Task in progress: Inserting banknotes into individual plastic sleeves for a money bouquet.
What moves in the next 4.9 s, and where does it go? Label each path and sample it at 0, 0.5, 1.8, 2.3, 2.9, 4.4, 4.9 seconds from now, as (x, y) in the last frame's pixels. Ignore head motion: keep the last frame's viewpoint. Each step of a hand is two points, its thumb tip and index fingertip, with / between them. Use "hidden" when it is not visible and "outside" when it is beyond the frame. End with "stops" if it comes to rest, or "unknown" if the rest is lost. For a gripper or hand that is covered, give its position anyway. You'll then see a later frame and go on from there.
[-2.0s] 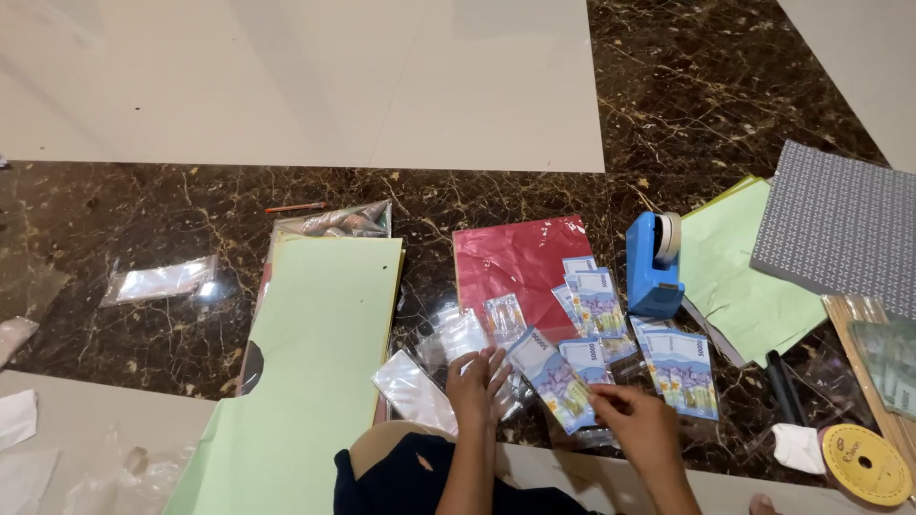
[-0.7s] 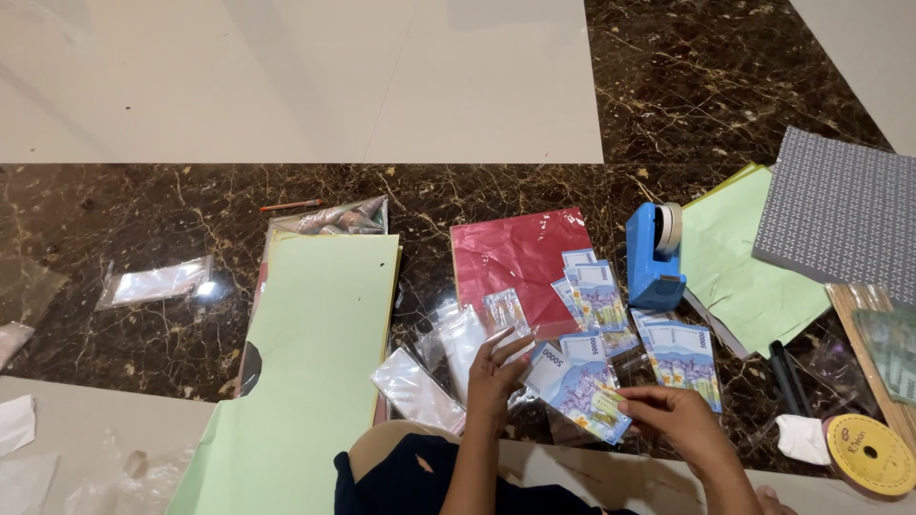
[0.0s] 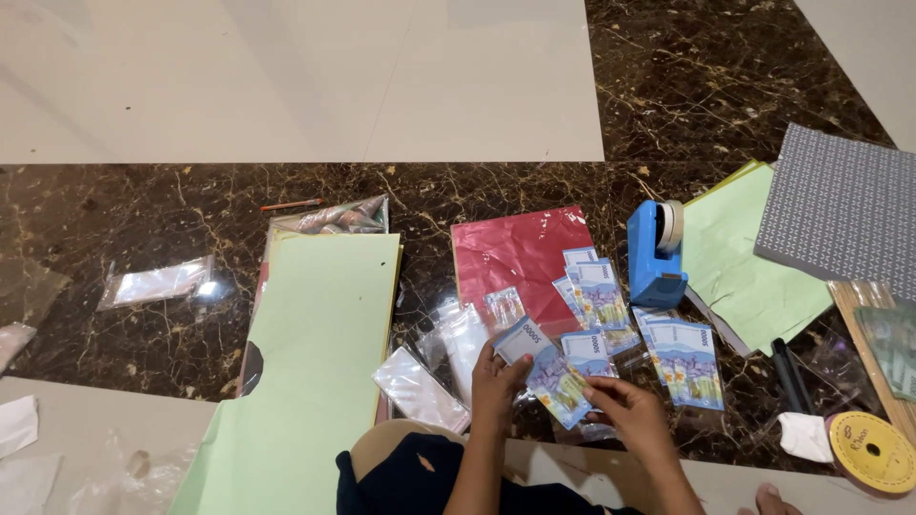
blue 50000 banknote: (545, 372) (553, 376) (545, 384) (544, 382) (539, 375) (598, 372) (571, 352)
clear plastic sleeve: (535, 372) (546, 373) (542, 382) (543, 382) (539, 375) (598, 372) (571, 352)
left hand: (530, 358)/(513, 334) (542, 363)/(527, 341) (529, 360)/(515, 327) (534, 358)/(527, 332) (542, 362)/(538, 338) (558, 376)/(558, 380) (534, 367)/(532, 369)
right hand: (587, 394)/(586, 377) (564, 393)/(567, 384) (564, 402)/(569, 391) (572, 402)/(573, 387) (578, 403)/(578, 402) (577, 391)/(564, 373) (692, 374)/(691, 361)

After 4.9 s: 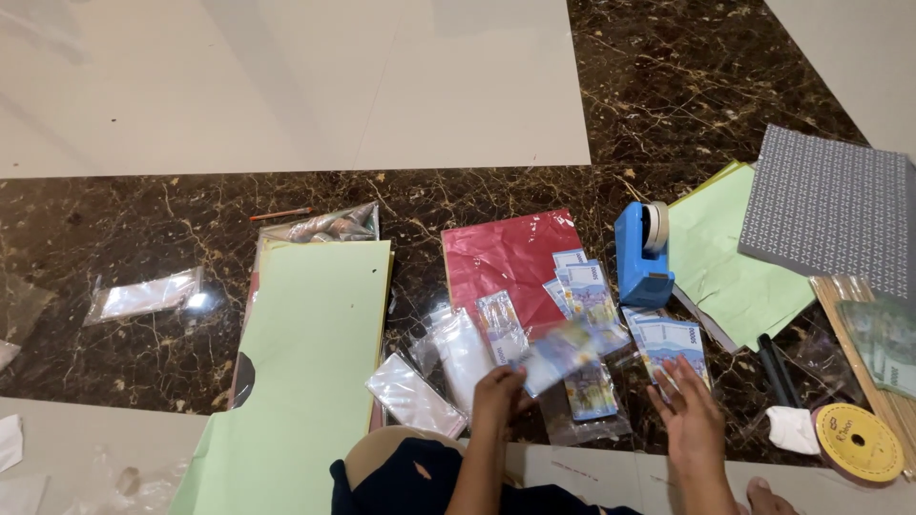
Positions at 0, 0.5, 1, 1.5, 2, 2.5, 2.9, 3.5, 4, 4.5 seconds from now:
blue 50000 banknote: (676, 355) (676, 355) (676, 355) (672, 363) (675, 359) (670, 357) (673, 351) (691, 323) (588, 357) (598, 361)
clear plastic sleeve: hidden hidden hidden hidden hidden (459, 349) (459, 352) (536, 416) (539, 413) (516, 400)
left hand: (525, 371)/(524, 373) (536, 379)/(536, 375) (534, 381)/(535, 378) (503, 378)/(502, 368) (496, 354)/(492, 339) (461, 375)/(444, 364) (448, 368)/(452, 369) (521, 398)/(507, 401) (546, 406)/(531, 400) (508, 389)/(496, 382)
right hand: (680, 374)/(679, 360) (599, 407)/(615, 410) (614, 412)/(616, 409) (680, 406)/(687, 399) (682, 402)/(688, 397) (682, 400)/(688, 394) (688, 395)/(693, 389) (735, 345)/(739, 327) (633, 361)/(630, 345) (643, 366)/(640, 345)

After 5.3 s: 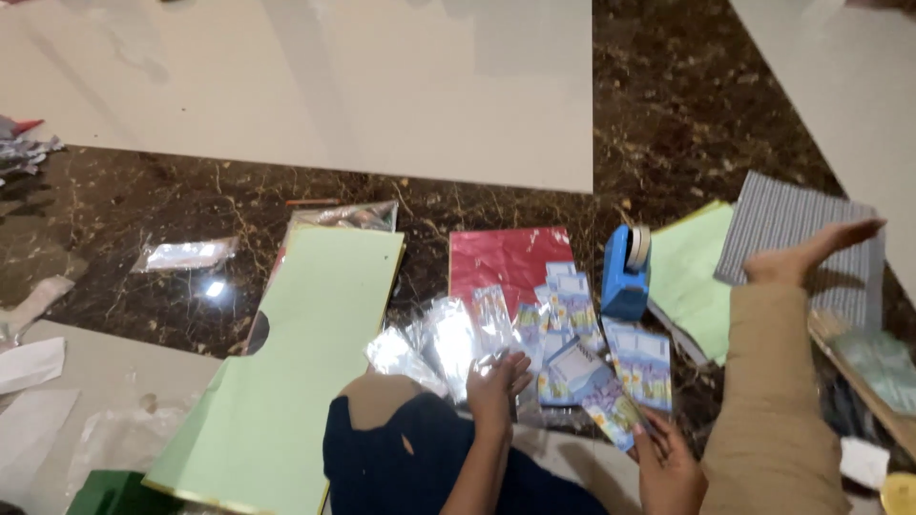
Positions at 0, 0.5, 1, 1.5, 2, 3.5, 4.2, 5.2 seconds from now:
blue 50000 banknote: (598, 392) (574, 394) (580, 403) (585, 405) (583, 412) (606, 466) (576, 405) (574, 401)
clear plastic sleeve: (532, 383) (526, 368) (532, 379) (547, 387) (552, 388) (596, 432) (567, 399) (571, 398)
left hand: (511, 358)/(505, 350) (517, 366)/(507, 377) (528, 370)/(510, 367) (540, 379)/(526, 371) (537, 376)/(524, 363) (583, 413)/(580, 392) (541, 380)/(530, 368) (576, 403)/(560, 382)
right hand: (638, 427)/(645, 414) (610, 420)/(615, 400) (615, 423)/(615, 395) (620, 421)/(618, 396) (617, 434)/(613, 408) (601, 414)/(605, 395) (597, 427)/(614, 409) (587, 419)/(591, 405)

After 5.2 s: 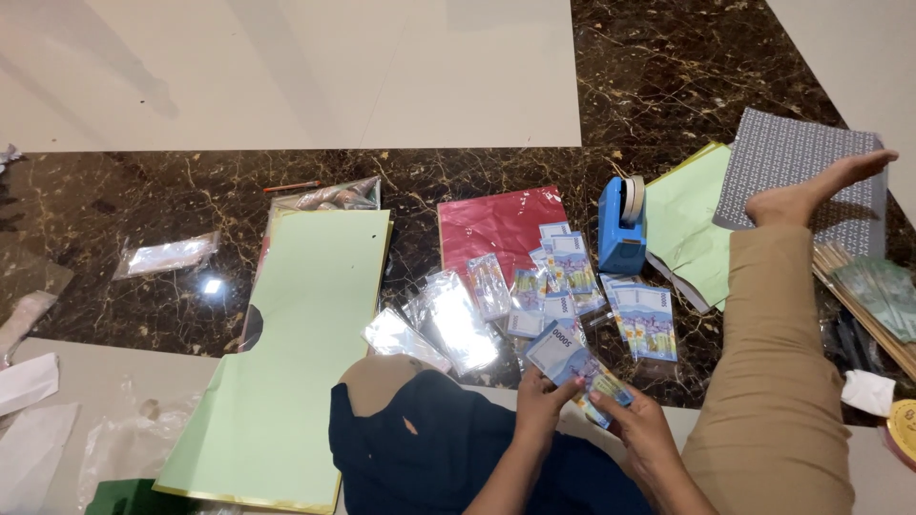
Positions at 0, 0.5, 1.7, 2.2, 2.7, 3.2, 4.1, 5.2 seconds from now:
blue 50000 banknote: (578, 375) (571, 378) (560, 369) (560, 367) (564, 364) (567, 361) (612, 294) (526, 213)
clear plastic sleeve: (575, 372) (571, 378) (560, 369) (560, 367) (564, 364) (567, 361) (612, 294) (526, 213)
left hand: (581, 377)/(564, 357) (546, 360)/(542, 348) (554, 365)/(546, 348) (562, 369)/(553, 349) (570, 372)/(565, 359) (574, 373)/(568, 360) (494, 332)/(493, 326) (484, 319)/(483, 310)
right hand: (592, 393)/(596, 378) (592, 398)/(594, 382) (593, 396)/(601, 379) (592, 397)/(594, 385) (597, 395)/(596, 387) (603, 391)/(605, 380) (641, 334)/(647, 322) (577, 290)/(587, 270)

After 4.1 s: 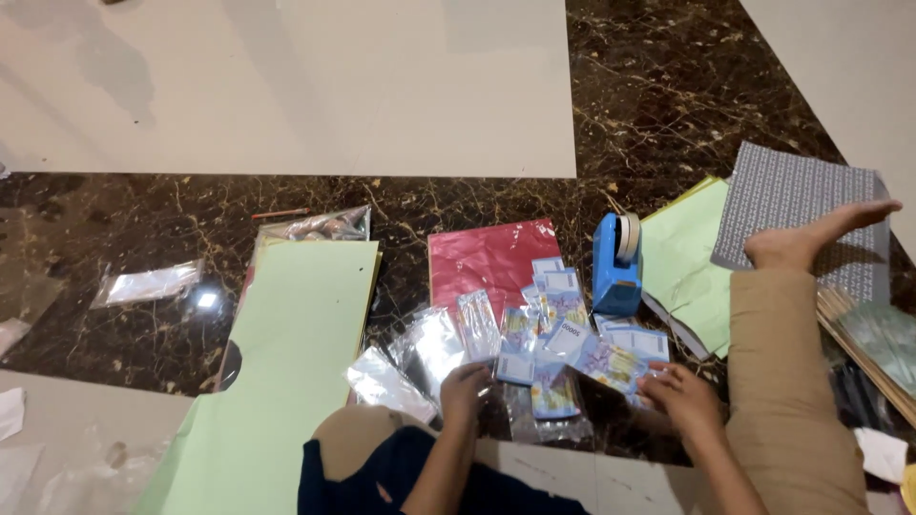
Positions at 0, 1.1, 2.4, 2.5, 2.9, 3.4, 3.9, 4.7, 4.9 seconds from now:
blue 50000 banknote: (608, 363) (515, 273) stops
clear plastic sleeve: (608, 363) (515, 273) stops
blue 50000 banknote: hidden (560, 381) (578, 367) (588, 361) (597, 353) (591, 374) (555, 397) (565, 395) (566, 390)
clear plastic sleeve: hidden (442, 363) (455, 332) (458, 328) (526, 350) (523, 362) (532, 365) (543, 363) (545, 360)
left hand: (487, 373)/(486, 366) (477, 357)/(476, 347) (442, 336)/(419, 310) (470, 334)/(467, 311) (538, 350)/(496, 304) (505, 337)/(499, 328) (510, 337)/(501, 329) (542, 352)/(528, 327) (549, 354)/(515, 318)
right hand: (641, 379)/(647, 366) (574, 331)/(584, 309) (591, 367)/(596, 361) (602, 365)/(612, 338) (602, 373)/(602, 357) (596, 391)/(599, 370) (552, 412)/(562, 392) (572, 408)/(568, 390) (573, 403)/(576, 383)

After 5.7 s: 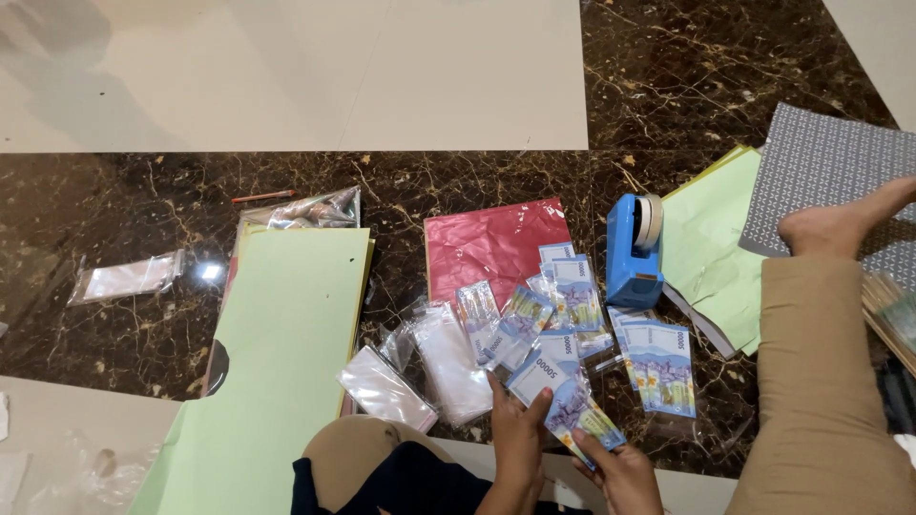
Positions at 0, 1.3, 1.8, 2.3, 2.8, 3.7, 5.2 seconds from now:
blue 50000 banknote: (567, 411) (566, 410) (554, 405) (550, 399) (545, 394) (544, 394) (564, 391)
left hand: (549, 386)/(486, 375) (532, 379)/(521, 355) (532, 381)/(520, 362) (538, 385)/(526, 366) (540, 387)/(528, 366) (535, 384)/(515, 359) (576, 396)/(574, 389)
right hand: (577, 428)/(577, 428) (578, 423)/(575, 420) (589, 428)/(587, 418) (592, 429)/(591, 419) (600, 428)/(596, 419) (595, 427)/(600, 407) (615, 418)/(622, 401)

